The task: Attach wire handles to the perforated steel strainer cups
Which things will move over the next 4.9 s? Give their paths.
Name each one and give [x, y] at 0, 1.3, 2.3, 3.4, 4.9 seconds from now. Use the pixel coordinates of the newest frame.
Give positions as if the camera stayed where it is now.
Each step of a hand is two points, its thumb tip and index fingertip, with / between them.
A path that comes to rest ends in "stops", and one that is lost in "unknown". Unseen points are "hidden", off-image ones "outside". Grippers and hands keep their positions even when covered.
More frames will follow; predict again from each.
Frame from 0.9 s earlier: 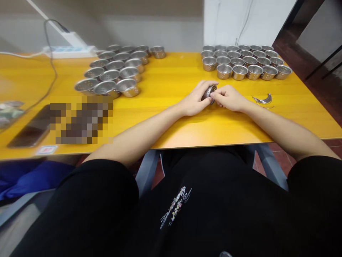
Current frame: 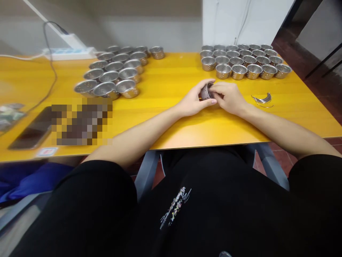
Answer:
left hand: [215, 105]/[216, 81] [216, 109]/[216, 83] [214, 108]/[214, 81] [214, 101]/[209, 89] [210, 92]/[209, 82]
right hand: [211, 94]/[208, 98] [211, 90]/[209, 92] [213, 100]/[209, 104] [210, 102]/[205, 102] [216, 82]/[216, 83]

